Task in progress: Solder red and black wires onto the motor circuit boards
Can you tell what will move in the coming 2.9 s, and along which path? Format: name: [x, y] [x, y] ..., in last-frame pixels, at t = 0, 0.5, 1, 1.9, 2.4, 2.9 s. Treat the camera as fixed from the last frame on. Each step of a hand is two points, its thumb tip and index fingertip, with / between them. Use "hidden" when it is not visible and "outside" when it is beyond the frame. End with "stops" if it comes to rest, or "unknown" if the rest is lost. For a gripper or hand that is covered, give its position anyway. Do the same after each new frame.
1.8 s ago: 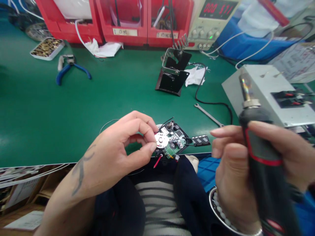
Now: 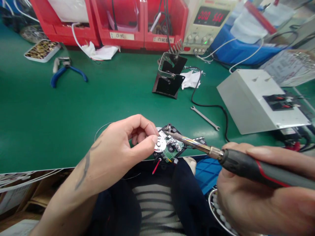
black and red soldering iron: [246, 167] [235, 165] [234, 164] [240, 166] [237, 165] hidden
right hand: [213, 155]/[219, 123] [211, 147]/[210, 122] [223, 154]/[207, 130] [307, 188]/[260, 151] [256, 177]/[228, 140] unknown

